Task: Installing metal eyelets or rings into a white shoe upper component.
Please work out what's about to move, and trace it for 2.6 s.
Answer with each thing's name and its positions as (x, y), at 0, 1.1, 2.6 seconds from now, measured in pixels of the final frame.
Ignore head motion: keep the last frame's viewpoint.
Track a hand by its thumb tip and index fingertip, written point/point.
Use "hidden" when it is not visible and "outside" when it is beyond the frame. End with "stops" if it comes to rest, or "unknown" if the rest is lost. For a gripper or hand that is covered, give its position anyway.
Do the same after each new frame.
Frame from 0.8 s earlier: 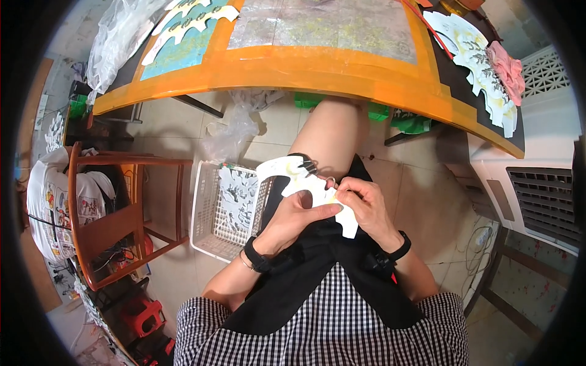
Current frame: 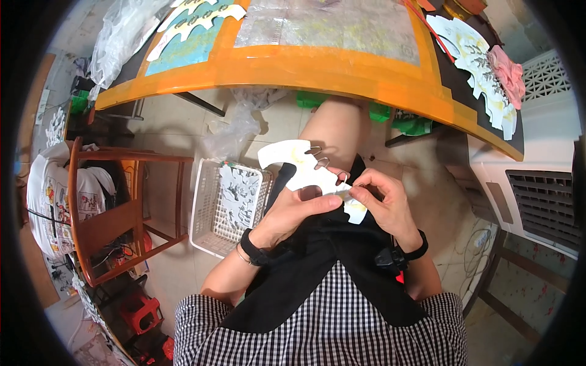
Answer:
white shoe upper piece with metal rings: (313, 177) (347, 138) (342, 147)
left hand: (340, 205)/(336, 171) (342, 154)/(337, 147) (345, 142)/(349, 144)
right hand: (350, 192)/(352, 192) (352, 152)/(346, 148) (347, 172)/(344, 163)

